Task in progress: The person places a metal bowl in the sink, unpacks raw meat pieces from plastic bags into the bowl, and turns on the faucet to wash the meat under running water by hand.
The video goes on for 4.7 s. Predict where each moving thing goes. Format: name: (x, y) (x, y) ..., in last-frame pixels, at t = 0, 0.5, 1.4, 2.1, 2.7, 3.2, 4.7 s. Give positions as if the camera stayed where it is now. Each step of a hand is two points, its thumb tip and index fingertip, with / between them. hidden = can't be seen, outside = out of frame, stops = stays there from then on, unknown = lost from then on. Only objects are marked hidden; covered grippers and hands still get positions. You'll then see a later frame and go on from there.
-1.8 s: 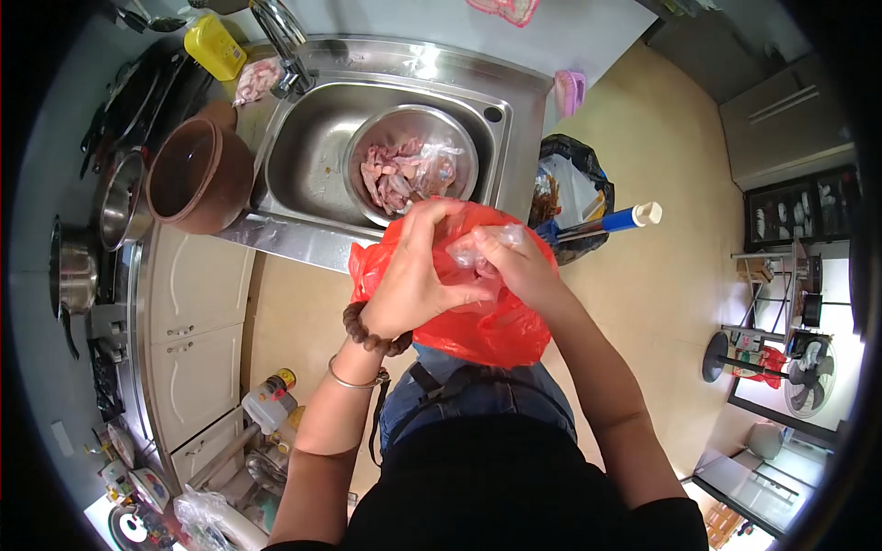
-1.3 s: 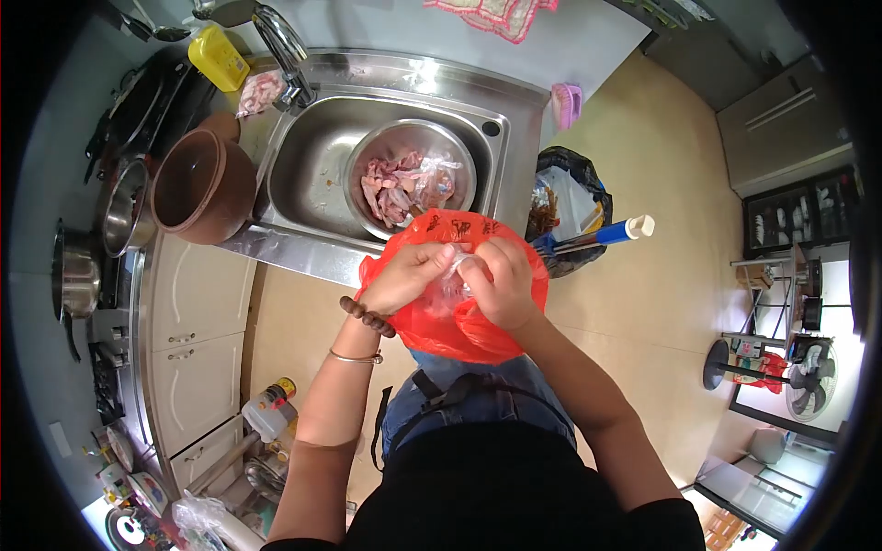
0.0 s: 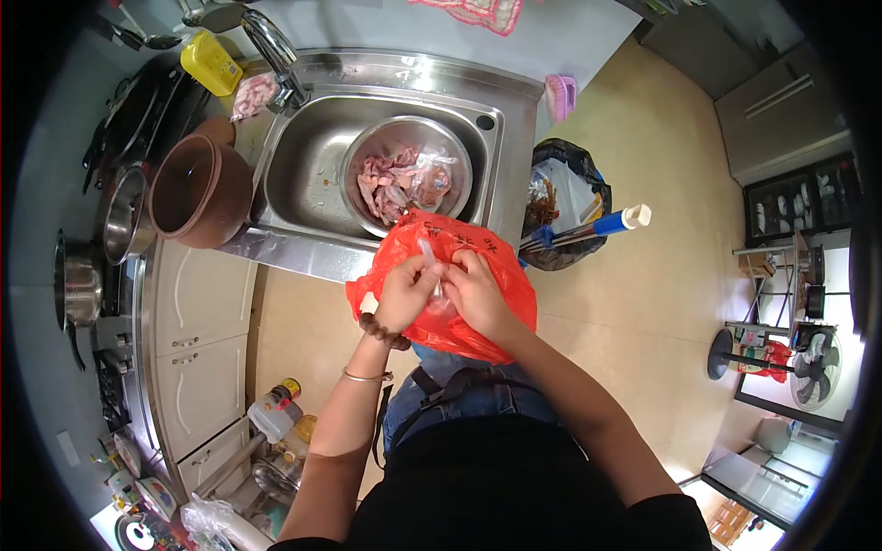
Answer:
knotted clear bag of meat: (440, 292) (444, 293) (440, 297) (435, 295) (438, 305) (436, 300) (464, 319)
left hand: (442, 273)/(444, 268) (440, 296)/(439, 264) (412, 283)/(417, 271) (429, 293)/(415, 296) (436, 283)/(450, 270) (433, 281)/(443, 270) (444, 302)/(454, 288)
right hand: (448, 286)/(445, 269) (448, 287)/(448, 269) (464, 289)/(462, 276) (435, 285)/(432, 281) (448, 295)/(446, 290) (452, 287)/(452, 279) (491, 269)/(480, 245)

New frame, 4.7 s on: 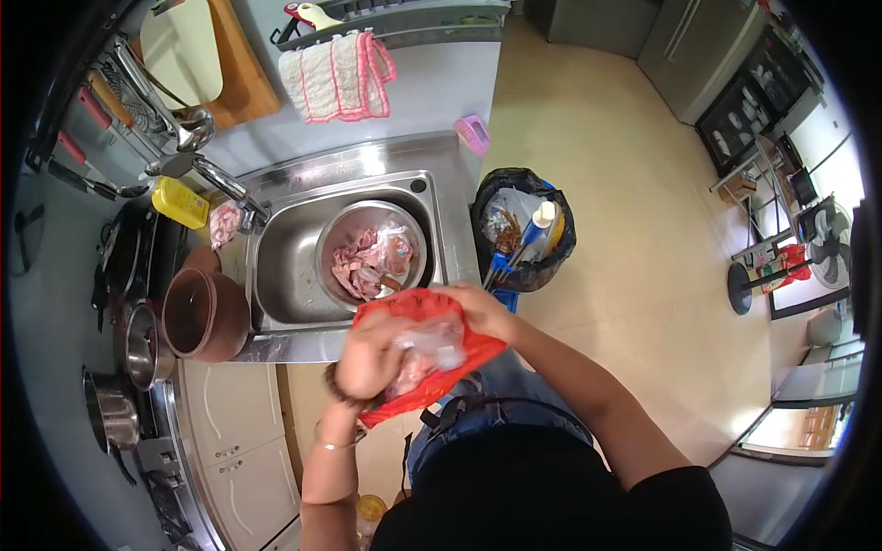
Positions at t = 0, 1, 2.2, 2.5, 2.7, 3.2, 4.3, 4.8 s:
red plastic bag: (434, 342) (549, 259) (531, 201) (506, 216) stops
knotted clear bag of meat: (420, 353) (323, 327) (358, 261) (330, 258) (217, 317) (115, 297) (165, 274) (165, 274)
left hand: (400, 344)/(404, 331) (277, 351)/(278, 329) (301, 284)/(314, 266) (279, 270)/(276, 255) (172, 324)/(170, 313) (104, 293)/(103, 286) (310, 307)/(309, 298) (314, 282)/(303, 269)
right hand: (453, 308)/(437, 292) (611, 242)/(603, 235) (563, 213)/(569, 206) (562, 245)/(561, 245) (570, 277)/(571, 278) (555, 359)/(559, 360) (336, 227)/(335, 230) (397, 242)/(397, 242)

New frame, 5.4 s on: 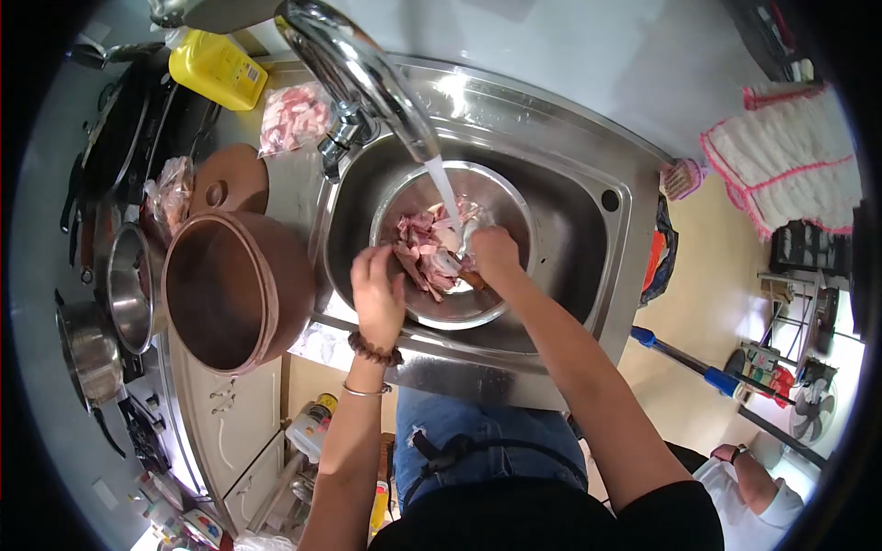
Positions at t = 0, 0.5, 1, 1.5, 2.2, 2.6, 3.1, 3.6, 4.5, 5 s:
thin clear plastic bag: (466, 242) (470, 243) (466, 264) (465, 249) (461, 256) (465, 279) (457, 248) (467, 242) (524, 231) (739, 271)
left hand: (400, 278)/(390, 249) (472, 261)/(462, 244) (430, 265)/(426, 256) (469, 275)/(465, 254) (452, 270)/(447, 261) (458, 281)/(458, 274) (384, 256)/(410, 244) (427, 230)/(463, 223) (459, 237)/(482, 229) (461, 256)/(467, 248)
right hand: (483, 246)/(484, 241) (481, 262)/(472, 228) (508, 252)/(512, 250) (492, 267)/(506, 238) (521, 264)/(518, 251) (473, 267)/(468, 250) (498, 250)/(477, 244) (480, 267)/(475, 242) (582, 206)/(563, 201) (768, 294)/(770, 285)

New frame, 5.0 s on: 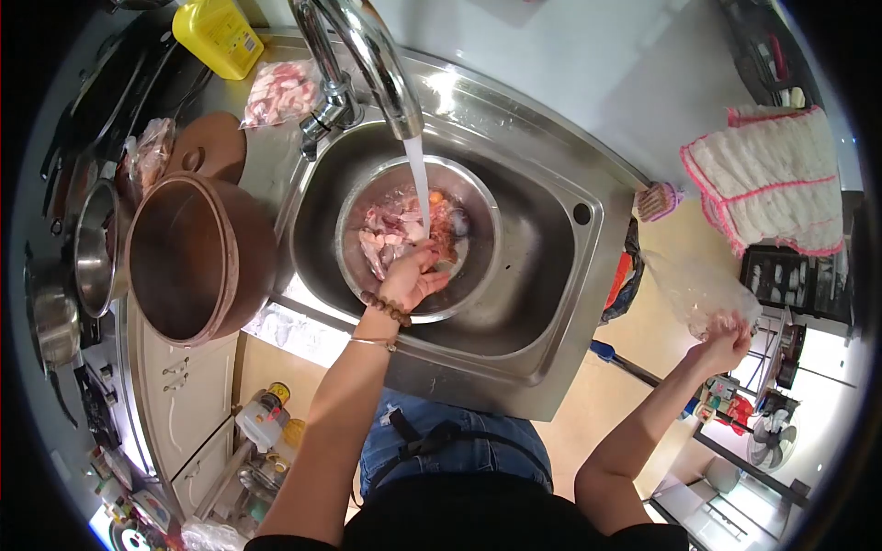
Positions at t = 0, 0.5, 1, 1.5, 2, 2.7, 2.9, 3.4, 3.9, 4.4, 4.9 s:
left hand: (427, 252)/(434, 245) (393, 239)/(374, 242) (397, 229)/(401, 215) (415, 229)/(424, 232) (373, 233)/(394, 238) (392, 240)/(402, 221) (382, 241)/(394, 221) (387, 241)/(392, 216) (397, 247)/(392, 221) (399, 244)/(390, 199) (409, 257)/(420, 257)
right hand: (734, 319)/(737, 310) (468, 213)/(458, 207) (408, 179)/(413, 189) (407, 194)/(417, 197) (447, 193)/(434, 198) (419, 205)/(415, 196) (446, 172)/(442, 177) (418, 191)/(416, 194) (399, 204)/(397, 205) (418, 206)/(414, 204) (403, 229)/(410, 188)

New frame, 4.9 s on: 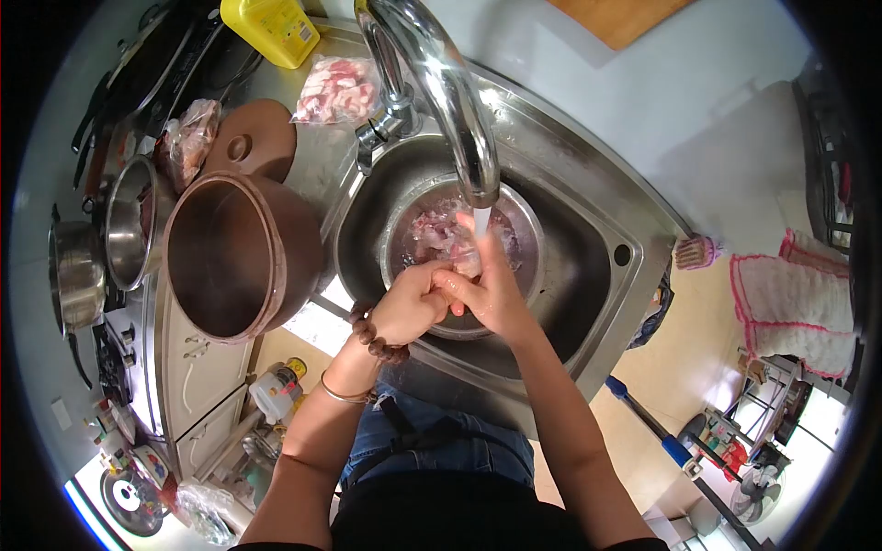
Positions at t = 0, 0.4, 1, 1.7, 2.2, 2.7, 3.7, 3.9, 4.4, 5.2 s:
left hand: (455, 291)/(466, 292) (468, 288)/(466, 293) (462, 281)/(463, 245) (446, 267)/(462, 271) (435, 267)/(447, 262) (459, 304)/(449, 247) (439, 240)/(441, 254) (399, 220)/(417, 234) (472, 267)/(467, 252) (425, 227)/(431, 234)
right hand: (454, 263)/(465, 221) (493, 216)/(485, 225) (480, 246)/(463, 247) (459, 270)/(461, 256) (502, 222)/(496, 225) (486, 228)/(475, 226) (487, 249)/(479, 234) (498, 254)/(485, 240) (499, 248)/(485, 235) (508, 248)/(493, 235)

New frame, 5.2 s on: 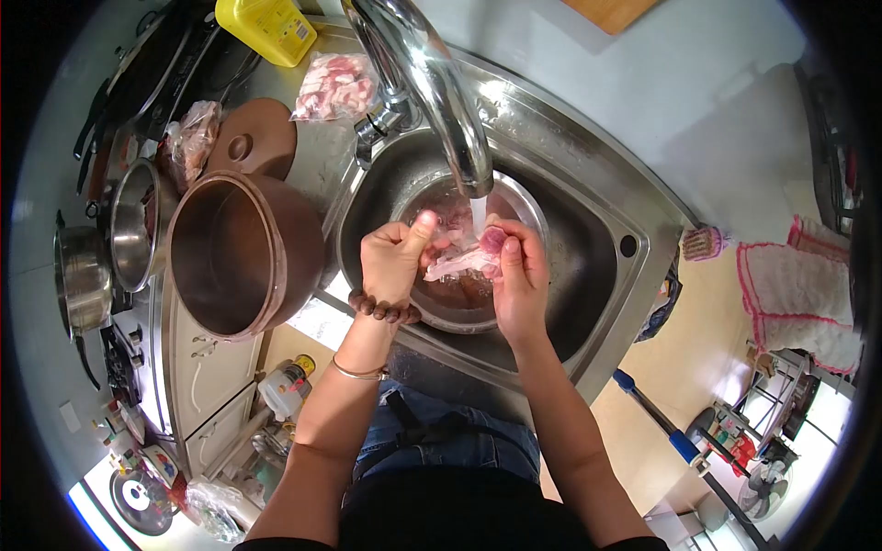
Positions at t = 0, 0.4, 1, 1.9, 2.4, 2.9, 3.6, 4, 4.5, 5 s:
raw chicken drumstick: (469, 258) (467, 256) (452, 257) (447, 257) (458, 257) (452, 253) (460, 255) (463, 261) (492, 247) (499, 245)
left hand: (425, 220)/(432, 227) (452, 258)/(461, 256) (419, 277)/(428, 256) (414, 268)/(435, 257) (420, 265)/(440, 252) (423, 262)/(437, 271) (434, 272)/(445, 260) (441, 281)/(453, 253) (487, 261)/(484, 242) (443, 264)/(442, 214)
right hand: (509, 240)/(495, 226) (459, 240)/(468, 223) (512, 222)/(494, 219) (523, 217)/(505, 221) (490, 242)/(486, 233) (463, 265)/(467, 239) (483, 219)/(486, 209) (472, 226)/(466, 228) (512, 216)/(504, 219) (546, 205)/(527, 232)

